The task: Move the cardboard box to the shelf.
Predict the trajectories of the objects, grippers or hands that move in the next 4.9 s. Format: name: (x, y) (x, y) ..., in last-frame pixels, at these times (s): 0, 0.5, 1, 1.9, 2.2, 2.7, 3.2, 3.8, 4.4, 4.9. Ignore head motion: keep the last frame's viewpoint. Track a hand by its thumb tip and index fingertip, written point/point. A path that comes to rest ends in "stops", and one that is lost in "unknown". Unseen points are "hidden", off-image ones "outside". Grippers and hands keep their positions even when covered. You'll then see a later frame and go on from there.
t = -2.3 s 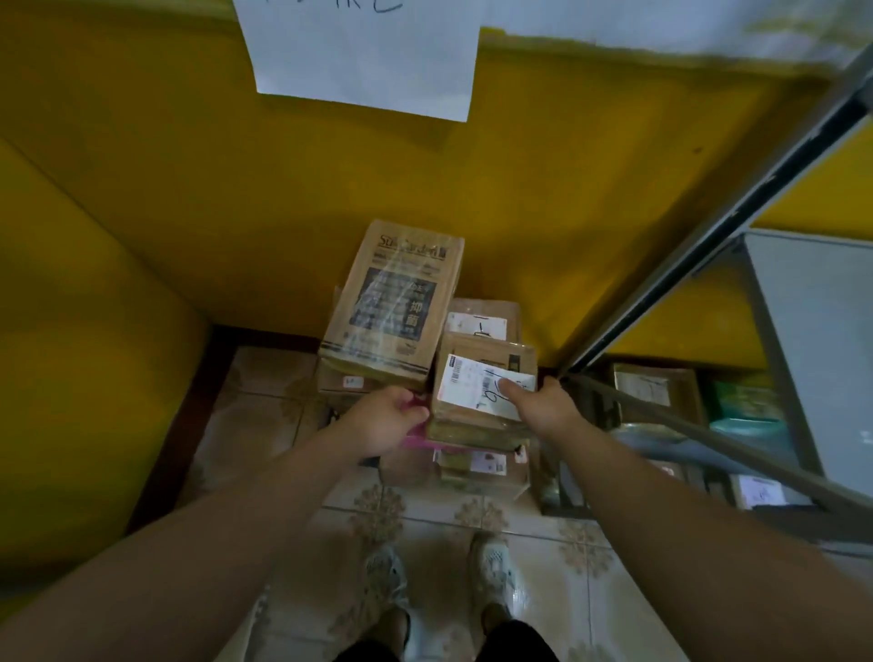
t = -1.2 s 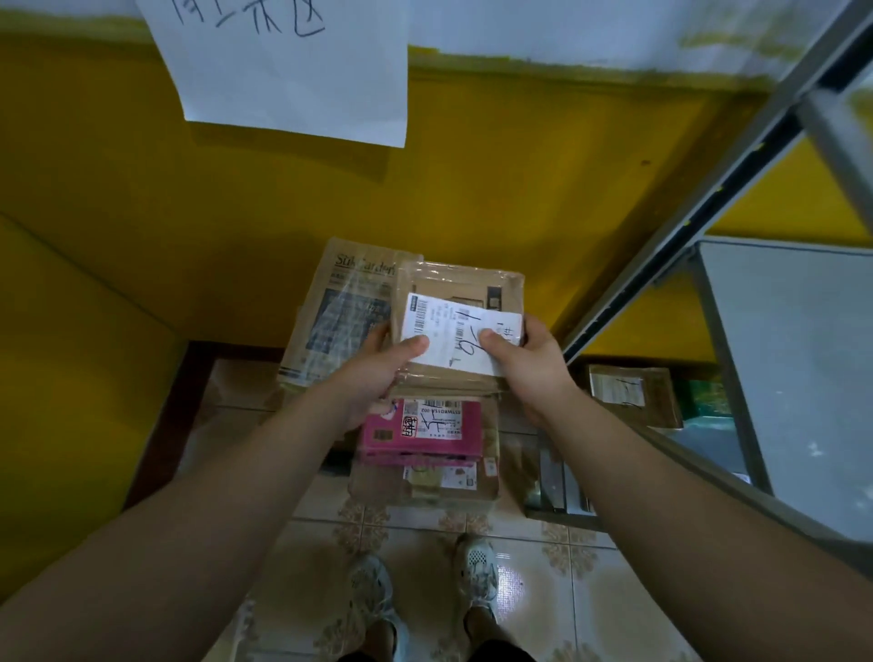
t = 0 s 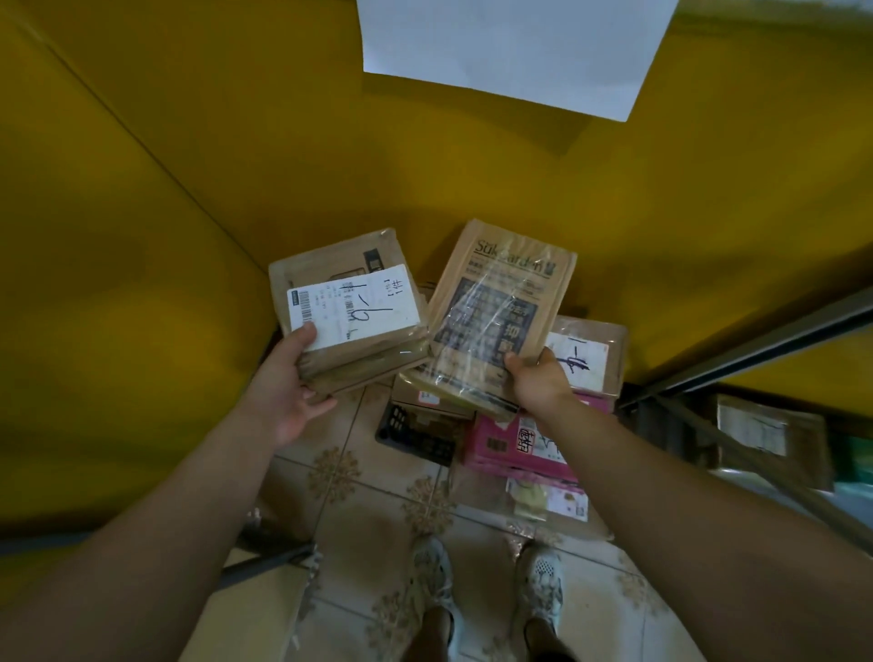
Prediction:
taped cardboard box marked 1-6: (349, 310) (357, 302) (444, 336) (441, 325) (441, 325) (441, 325) (441, 325) (441, 325) hidden hidden
long SukGarden cardboard box marked 1-7: (494, 315) (521, 318) (582, 353) (644, 269) (599, 266) (489, 401) outside hidden hidden hidden
left hand: (317, 326)/(323, 325) (319, 318)/(330, 318) (418, 342)/(413, 331) (547, 288)/(548, 269) (538, 308)/(552, 339) (354, 630)/(393, 573) outside unknown
right hand: (503, 350)/(521, 353) (565, 348)/(572, 344) (631, 381)/(639, 374) (758, 325)/(758, 301) (758, 329)/(777, 264) (652, 642)/(572, 419) unknown

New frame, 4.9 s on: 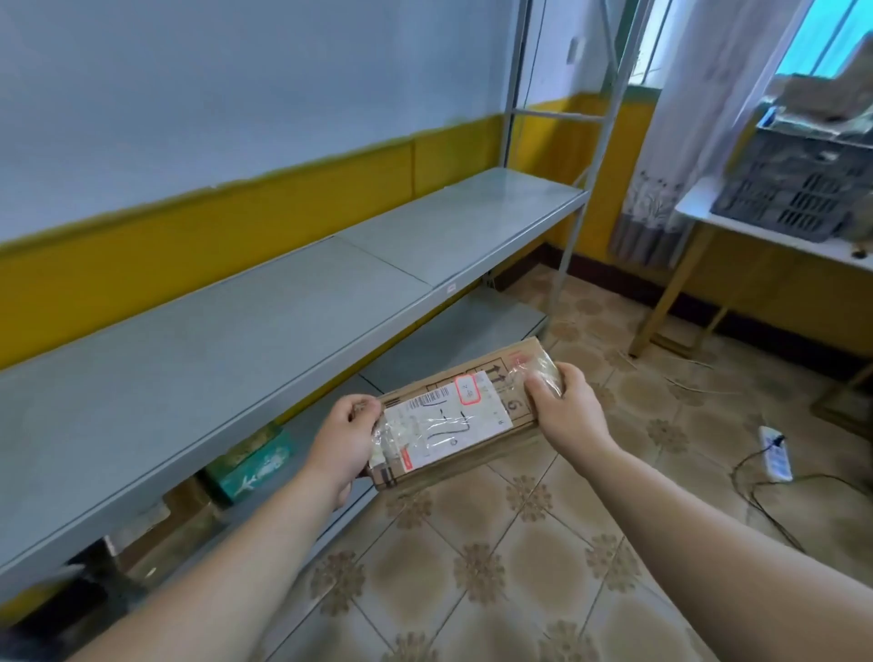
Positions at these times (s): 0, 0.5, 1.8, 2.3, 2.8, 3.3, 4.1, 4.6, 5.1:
long SukGarden cardboard box marked 1-7: (460, 414) (542, 305) (432, 349) (425, 360) (422, 359) (402, 353) (392, 342) (398, 342) (437, 333)
left hand: (373, 398)/(383, 402) (477, 301)/(484, 305) (411, 354)/(400, 353) (406, 360)/(389, 362) (410, 406)/(389, 409) (410, 407)/(388, 405) (414, 404)/(389, 406) (412, 406)/(389, 406) (459, 404)/(432, 400)
right hand: (534, 370)/(542, 365) (584, 274)/(588, 271) (446, 330)/(445, 325) (438, 338)/(436, 326) (427, 358)/(418, 340) (408, 353)/(400, 334) (397, 342)/(389, 325) (408, 349)/(397, 330) (462, 354)/(451, 339)

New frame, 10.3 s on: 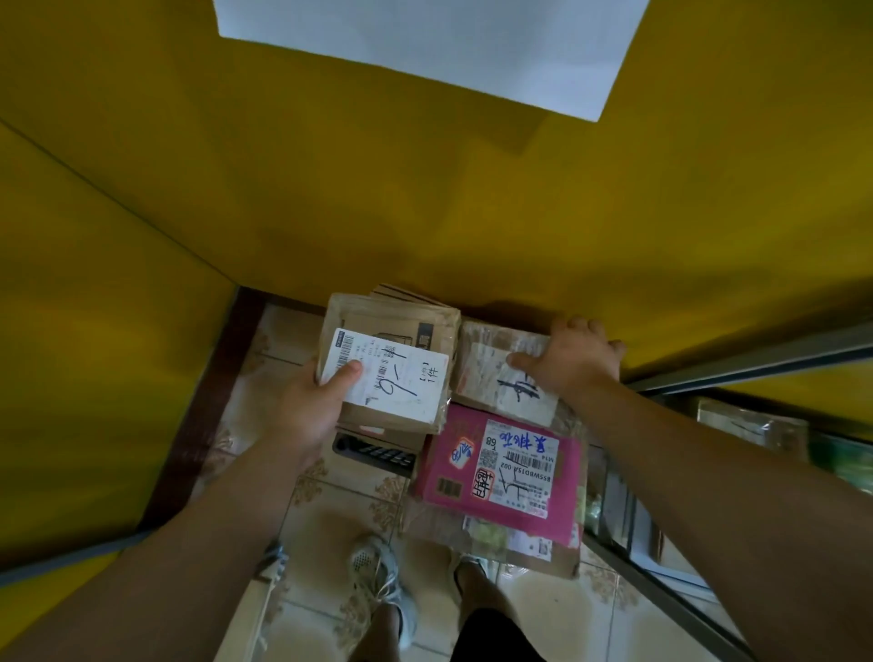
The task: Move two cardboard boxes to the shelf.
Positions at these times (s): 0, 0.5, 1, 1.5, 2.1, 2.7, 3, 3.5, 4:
taped cardboard box marked 1-6: (387, 363) (374, 344) (355, 398) (364, 409) (380, 427) (185, 558) outside hidden hidden
taped cardboard box marked 1-4: (518, 375) (523, 366) (504, 447) (498, 478) (519, 448) outside hidden hidden hidden
left hand: (357, 363)/(361, 358) (340, 346)/(347, 346) (321, 401)/(321, 405) (333, 410)/(305, 353) (323, 454)/(324, 439) outside unknown
right hand: (512, 349)/(558, 323) (531, 325)/(572, 341) (548, 418)/(564, 456) (520, 477)/(527, 485) (545, 469)/(543, 462) outside unknown

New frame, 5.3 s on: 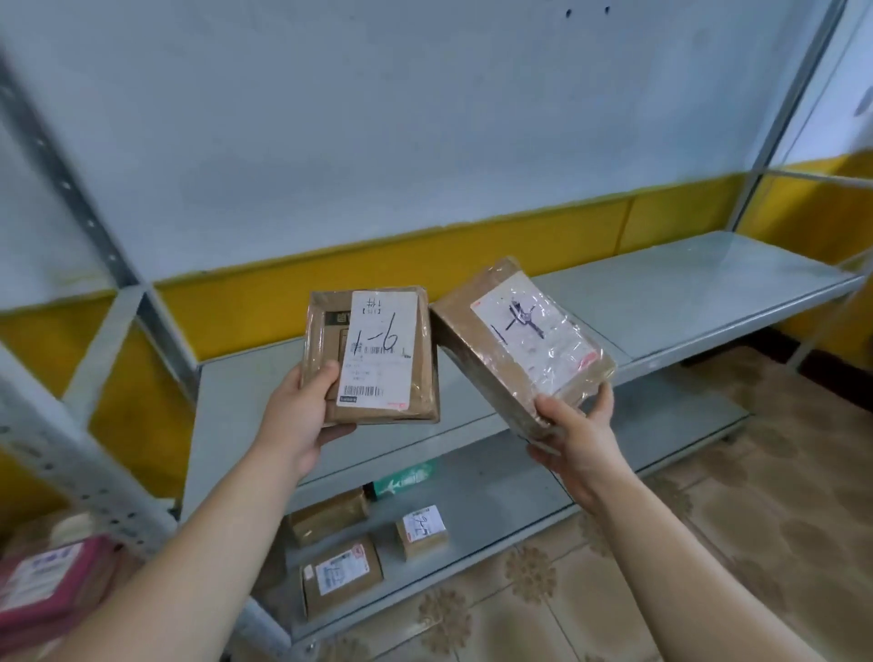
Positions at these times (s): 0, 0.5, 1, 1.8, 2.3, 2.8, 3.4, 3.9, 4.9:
taped cardboard box marked 1-6: (370, 355) (346, 413) (292, 521) (281, 436) (276, 438) (284, 435) (365, 408) (420, 380) (439, 335)
taped cardboard box marked 1-4: (522, 349) (502, 385) (433, 437) (376, 379) (354, 360) (339, 343) (344, 335) (344, 335) (335, 326)
left hand: (331, 361)/(340, 356) (307, 431)/(305, 419) (247, 544)/(244, 527) (249, 436)/(243, 446) (249, 434)/(232, 432) (258, 431)/(239, 428) (337, 414)/(328, 398) (336, 383)/(324, 376) (304, 358)/(303, 344)
right hand: (530, 400)/(581, 372) (543, 419)/(562, 402) (474, 452)/(483, 441) (383, 383)/(379, 359) (348, 368)/(359, 350) (333, 356)/(342, 337) (354, 393)/(360, 358) (386, 368)/(388, 350) (397, 329)/(410, 315)

